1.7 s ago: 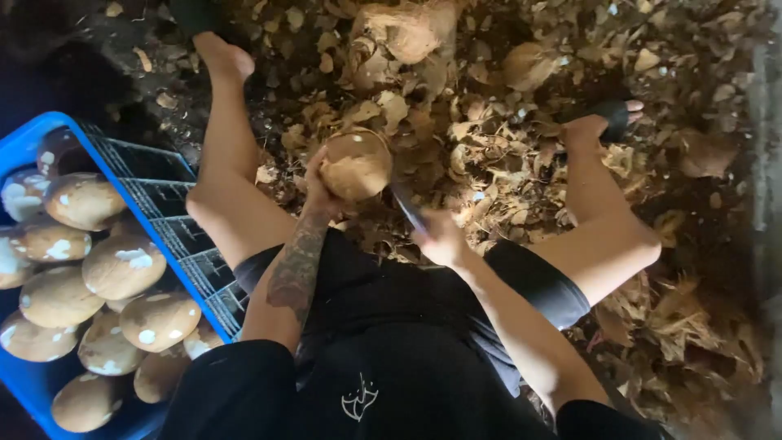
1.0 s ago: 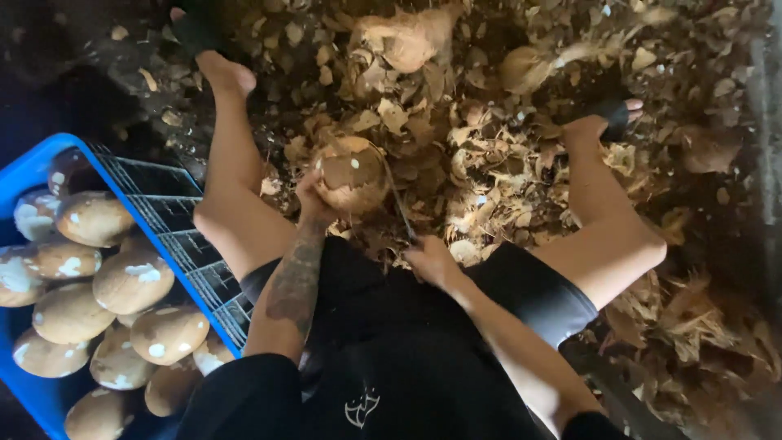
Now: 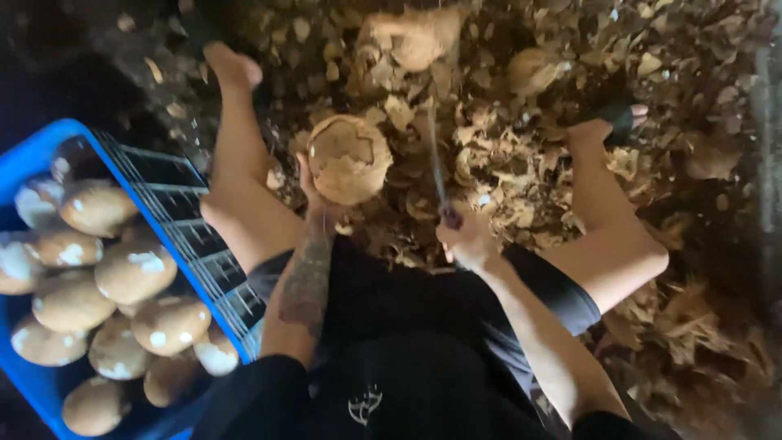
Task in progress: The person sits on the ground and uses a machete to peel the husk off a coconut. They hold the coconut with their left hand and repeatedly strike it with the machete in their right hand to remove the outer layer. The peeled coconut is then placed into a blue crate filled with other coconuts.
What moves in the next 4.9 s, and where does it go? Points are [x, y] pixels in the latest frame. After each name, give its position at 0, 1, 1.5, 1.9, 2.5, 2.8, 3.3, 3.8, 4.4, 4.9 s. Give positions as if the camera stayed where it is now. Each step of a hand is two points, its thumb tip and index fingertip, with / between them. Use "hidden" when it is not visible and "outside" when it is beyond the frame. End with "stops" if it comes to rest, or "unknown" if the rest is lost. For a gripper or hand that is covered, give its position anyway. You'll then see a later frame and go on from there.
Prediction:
brown coconut: [348, 159] [352, 171] [354, 157] [333, 143] [344, 151] [350, 156] [356, 164] [347, 160] [356, 162] [363, 157]
curved machete: [439, 177] [499, 147] [402, 195] [570, 179] [561, 218] [412, 207] [400, 197] [503, 273] [517, 287] [416, 188]
left hand: [297, 152]/[333, 134] [312, 148]/[346, 144] [321, 151]/[333, 140] [293, 154]/[318, 138] [306, 147]/[324, 130] [308, 145]/[334, 131] [326, 152]/[346, 147] [304, 155]/[329, 139] [317, 152]/[344, 148] [321, 140]/[354, 135]
right hand: [440, 230]/[443, 237] [422, 210]/[424, 217] [401, 242]/[400, 241] [441, 219]/[453, 225] [440, 223]/[449, 227] [408, 241]/[411, 249] [414, 250]/[420, 254] [409, 237]/[409, 233] [407, 236]/[409, 235] [403, 249]/[405, 257]

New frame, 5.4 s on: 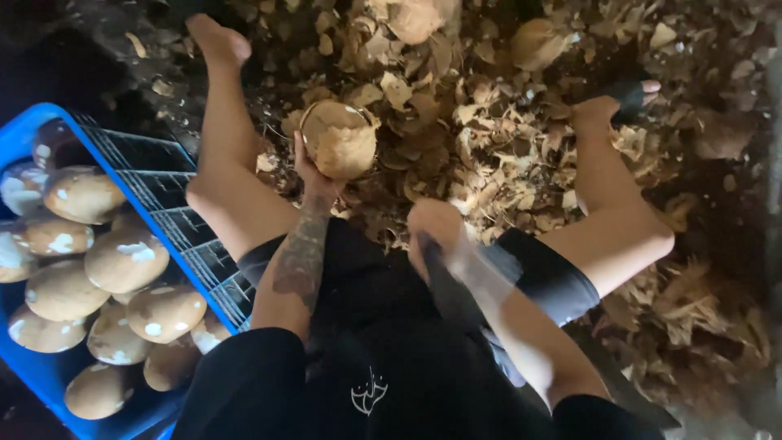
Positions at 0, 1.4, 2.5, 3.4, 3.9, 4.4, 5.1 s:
brown coconut: [338, 139] [351, 152] [353, 144] [234, 113] outside outside outside
curved machete: [458, 306] [629, 347] [449, 157] [335, 183] [168, 341] [166, 403] [166, 410]
left hand: [293, 132]/[325, 118] [311, 143]/[343, 142] [306, 126]/[340, 127] [171, 142]/[213, 110] outside outside outside
right hand: [400, 238]/[397, 237] [454, 256]/[450, 261] [409, 241]/[408, 236] [396, 244]/[403, 241] [258, 344]/[259, 344] [230, 374]/[249, 358] [223, 382]/[255, 358]

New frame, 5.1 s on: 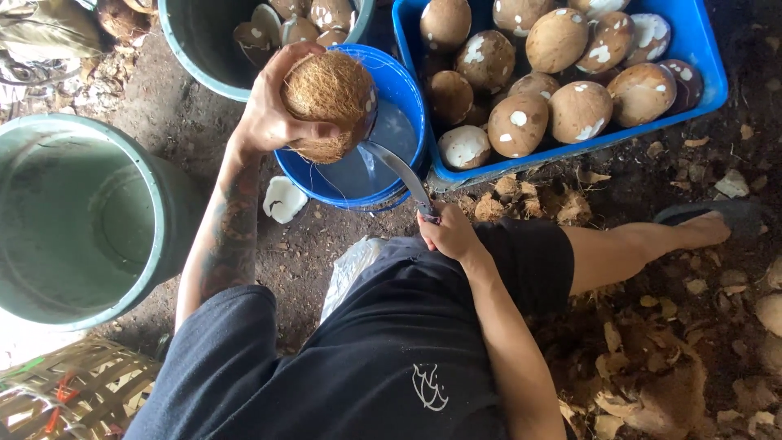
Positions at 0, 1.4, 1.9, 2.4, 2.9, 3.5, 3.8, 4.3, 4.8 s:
brown coconut: [329, 105] [338, 100] [340, 103] [362, 78] [622, 222] [564, 338] [550, 331] [572, 338] [564, 323]
curved machete: [408, 178] [417, 177] [418, 177] [457, 175] outside outside [512, 375] outside outside
left hand: [334, 128]/[323, 51] [344, 137]/[335, 40] [346, 143]/[338, 46] [327, 67]/[342, 26] [598, 155]/[634, 176] [597, 319]/[570, 330] [593, 328]/[573, 329] [595, 288]/[603, 338] [582, 279]/[592, 319]
right hand: [418, 217]/[430, 243] [426, 227]/[430, 240] [427, 228]/[431, 241] [441, 240]/[443, 245] [524, 361]/[533, 388] [481, 398]/[471, 404] [473, 380]/[472, 378] [474, 408]/[471, 414] [461, 408]/[462, 412]

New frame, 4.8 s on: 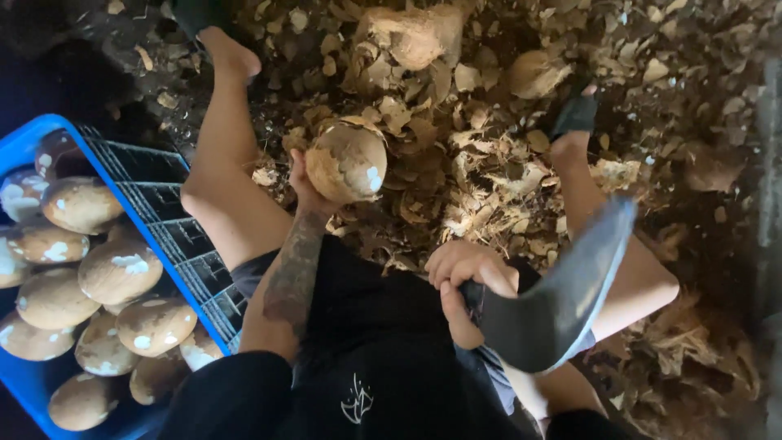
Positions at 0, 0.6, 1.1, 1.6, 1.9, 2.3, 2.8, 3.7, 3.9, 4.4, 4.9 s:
brown coconut: [347, 160] [357, 164] [348, 157] [359, 176] [358, 169] [356, 166] [357, 162] [350, 153] [346, 151] [356, 171] [355, 172]
curved machete: [556, 312] [419, 188] [468, 174] [407, 201] [392, 201] [507, 240] [392, 206] [424, 200] [414, 186] [411, 203] [552, 335]
left hand: [291, 146]/[338, 132] [307, 138]/[351, 131] [314, 127]/[348, 132] [340, 157]/[356, 151] [321, 140]/[353, 142] [340, 158]/[344, 136] [324, 152]/[341, 134] [309, 134]/[340, 130] [306, 134]/[338, 130] [330, 144]/[362, 151] [319, 139]/[353, 139]
right hand: [442, 284]/[447, 281] [423, 239]/[422, 239] [430, 249]/[430, 255] [421, 254]/[420, 256] [404, 251]/[409, 241] [419, 287]/[433, 293] [399, 267]/[398, 256] [410, 240]/[418, 238] [421, 239]/[416, 240] [416, 249]/[413, 250] [431, 286]/[444, 310]

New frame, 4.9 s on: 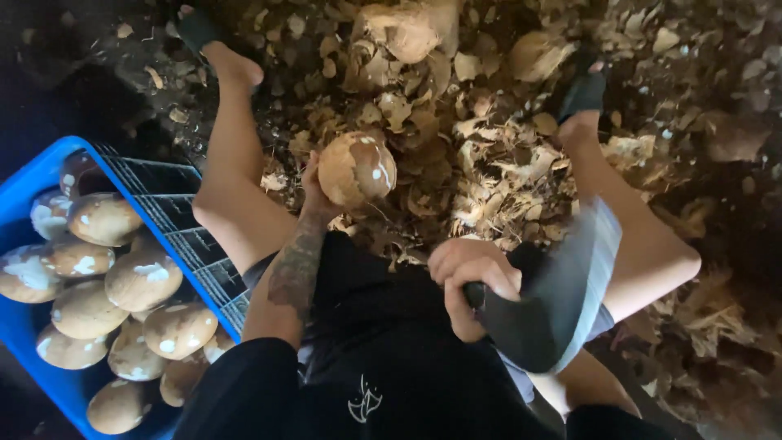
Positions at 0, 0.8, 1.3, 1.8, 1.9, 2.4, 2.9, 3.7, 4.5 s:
brown coconut: [357, 170] [345, 157] [349, 155] [368, 156] [370, 161] [367, 156] [376, 167] [349, 155] [353, 153]
curved machete: [556, 312] [410, 201] [405, 189] [401, 193] [402, 199] [522, 235] [404, 198] [492, 205] [409, 190]
left hand: [319, 141]/[353, 138] [320, 143]/[346, 138] [327, 153]/[349, 147] [333, 129]/[356, 145] [336, 137]/[356, 145] [352, 154]/[354, 120] [370, 166]/[367, 124] [307, 130]/[340, 131] [317, 129]/[340, 132]
right hand: [430, 271]/[446, 295] [412, 236]/[409, 228] [408, 237]/[411, 215] [404, 242]/[407, 241] [398, 247]/[399, 248] [438, 309]/[446, 308] [416, 257]/[422, 249] [440, 250]/[448, 258] [419, 234]/[418, 226]

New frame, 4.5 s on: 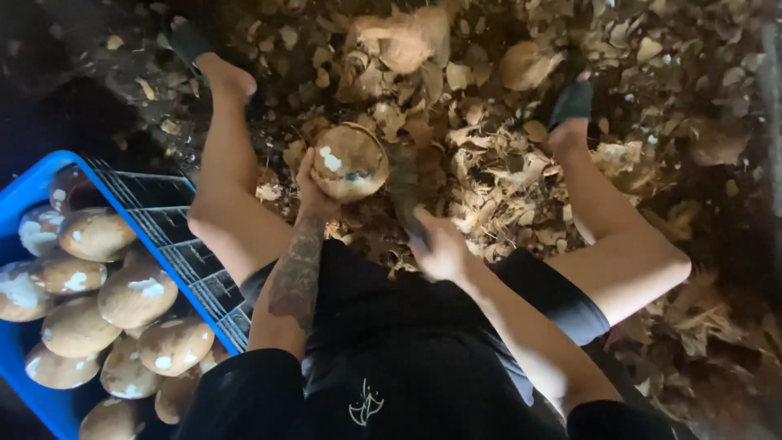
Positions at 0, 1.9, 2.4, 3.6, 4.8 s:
brown coconut: [349, 163] [364, 173] [357, 176] [365, 169] [376, 165]
curved machete: [404, 198] [429, 200] [513, 257] [497, 234] [418, 189]
left hand: [314, 139]/[335, 142] [335, 150]/[362, 160] [328, 156]/[353, 159] [334, 149]/[353, 158] [341, 146]/[362, 149]
right hand: [416, 242]/[414, 234] [432, 251]/[429, 255] [425, 233]/[425, 241] [429, 227]/[428, 232] [402, 235]/[402, 243]

